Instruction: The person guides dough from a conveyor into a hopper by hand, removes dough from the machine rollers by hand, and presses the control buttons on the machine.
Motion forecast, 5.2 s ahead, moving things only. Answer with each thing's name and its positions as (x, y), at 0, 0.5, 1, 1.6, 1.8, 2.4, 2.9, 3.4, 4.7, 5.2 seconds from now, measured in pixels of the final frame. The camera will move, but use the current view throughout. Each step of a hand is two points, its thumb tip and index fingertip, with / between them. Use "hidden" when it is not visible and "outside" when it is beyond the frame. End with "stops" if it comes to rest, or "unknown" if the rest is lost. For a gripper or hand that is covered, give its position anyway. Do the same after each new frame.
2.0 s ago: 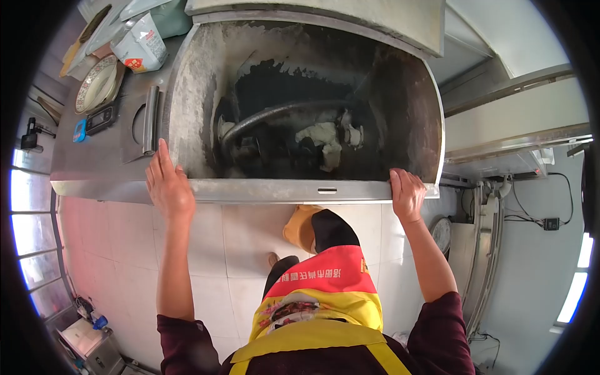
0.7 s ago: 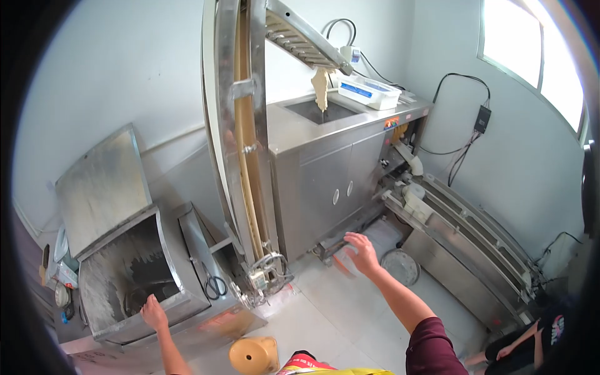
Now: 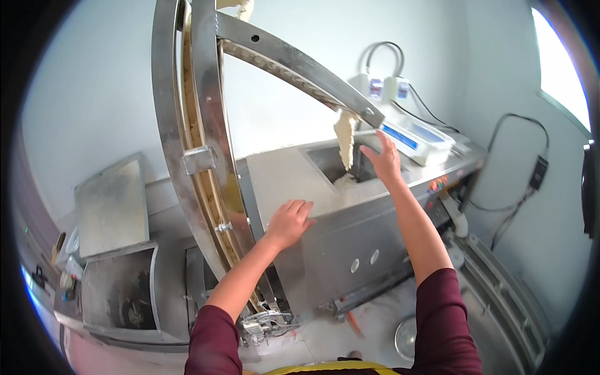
long strip of pale dough: (346, 136) (348, 139) (344, 144) (350, 142) (341, 146) (359, 156) (342, 154) (342, 154) (360, 153) (370, 148)
right hand: (362, 149)/(378, 133) (369, 116)/(369, 105) (354, 148)/(347, 125) (351, 134)/(356, 130) (343, 141)/(341, 131) (351, 119)/(350, 111) (341, 217)/(334, 198) (379, 177)/(381, 175) (382, 172)/(388, 178) (381, 173)/(389, 180)

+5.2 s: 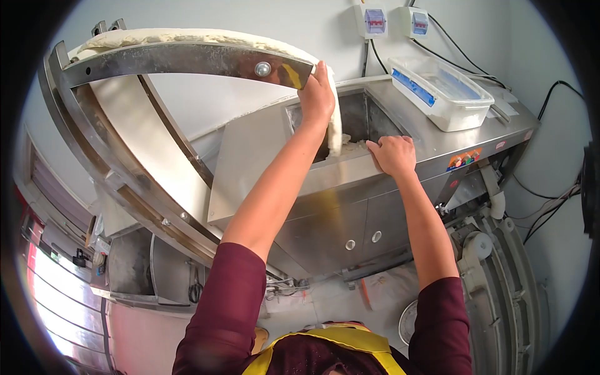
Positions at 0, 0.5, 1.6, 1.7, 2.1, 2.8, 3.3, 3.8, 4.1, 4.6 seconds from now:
long strip of pale dough: (334, 112) (304, 104) stops
left hand: (319, 60)/(319, 72) (265, 158)/(249, 138) (209, 271)/(201, 255) (177, 286)/(173, 276) (122, 291)/(123, 290) (133, 285)/(133, 285) stops
right hand: (368, 144)/(383, 152) (369, 143)/(382, 149) (382, 141)/(385, 138) (390, 136)/(388, 132) (186, 288)/(184, 284) (146, 269)/(144, 268) stops

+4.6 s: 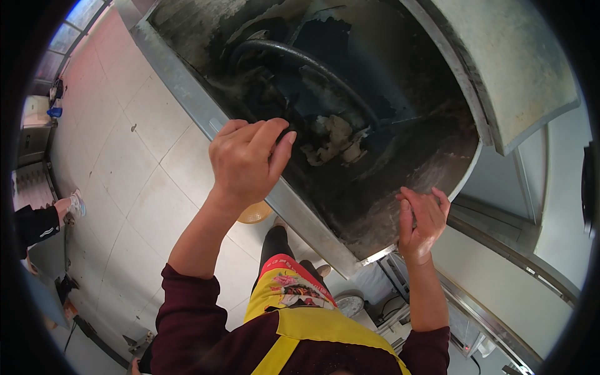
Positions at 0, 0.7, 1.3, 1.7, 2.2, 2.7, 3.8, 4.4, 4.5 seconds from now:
long strip of pale dough: (514, 331) (514, 331) (514, 331) (514, 331) (514, 331) (514, 331) (505, 348) (507, 348) (511, 338)
left hand: (287, 134)/(285, 126) (288, 133)/(285, 127) (290, 135)/(284, 129) (266, 127)/(266, 115) (449, 316)/(455, 312) (484, 345)/(484, 346) (492, 334)/(493, 332) stops

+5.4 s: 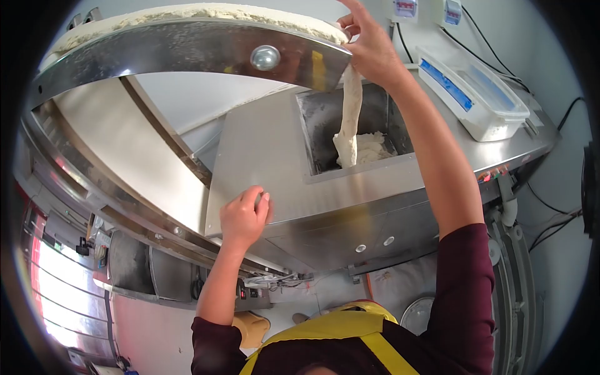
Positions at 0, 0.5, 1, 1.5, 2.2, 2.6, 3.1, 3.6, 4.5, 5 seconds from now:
long strip of pale dough: (352, 98) (331, 115) (336, 112) (319, 116) (319, 116) (319, 116) (319, 116) (346, 113) (368, 118) (333, 116)
right hand: (336, 49)/outside (325, 79)/(328, 24) (312, 37)/(302, 14) (346, 104)/(357, 64) (378, 161)/(381, 156) (380, 156)/(382, 161) (355, 118)/(364, 74) (357, 56)/(343, 28) (364, 79)/(347, 34) (317, 50)/(325, 14)

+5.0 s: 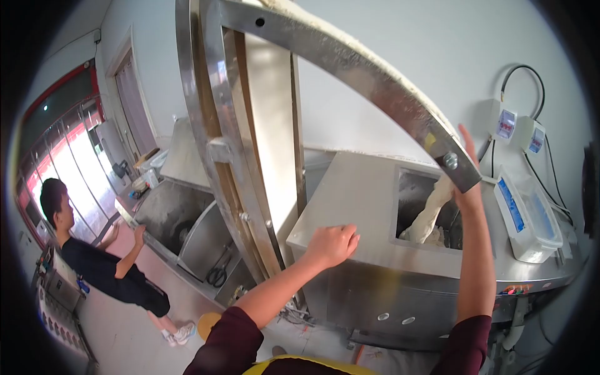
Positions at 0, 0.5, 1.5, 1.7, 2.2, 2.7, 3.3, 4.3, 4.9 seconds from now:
left hand: (357, 236)/(350, 235) (356, 235)/(348, 235) (317, 267)/(310, 267) (238, 276)/(237, 275) (168, 234)/(167, 237) (146, 222)/(150, 228) (132, 208)/(133, 216) (164, 232)/(163, 239) (163, 232)/(163, 237)
right hand: (451, 153)/(462, 126) (446, 203)/(462, 173) (364, 263)/(363, 265) (305, 290)/(306, 290) (177, 242)/(177, 237) (181, 232)/(184, 228) (182, 234)/(186, 232) (182, 233)/(186, 231) (179, 224)/(180, 222)

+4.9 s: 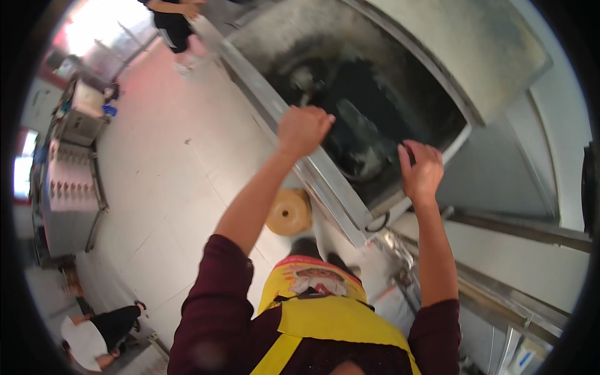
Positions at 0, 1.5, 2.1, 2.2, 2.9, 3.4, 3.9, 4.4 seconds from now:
left hand: (332, 119)/(320, 124) (331, 116)/(326, 120) (331, 118)/(323, 120) (331, 118)/(322, 119) (414, 261)/(417, 255) (382, 307)/(383, 304) (328, 294)/(325, 295) (343, 302)/(340, 302)

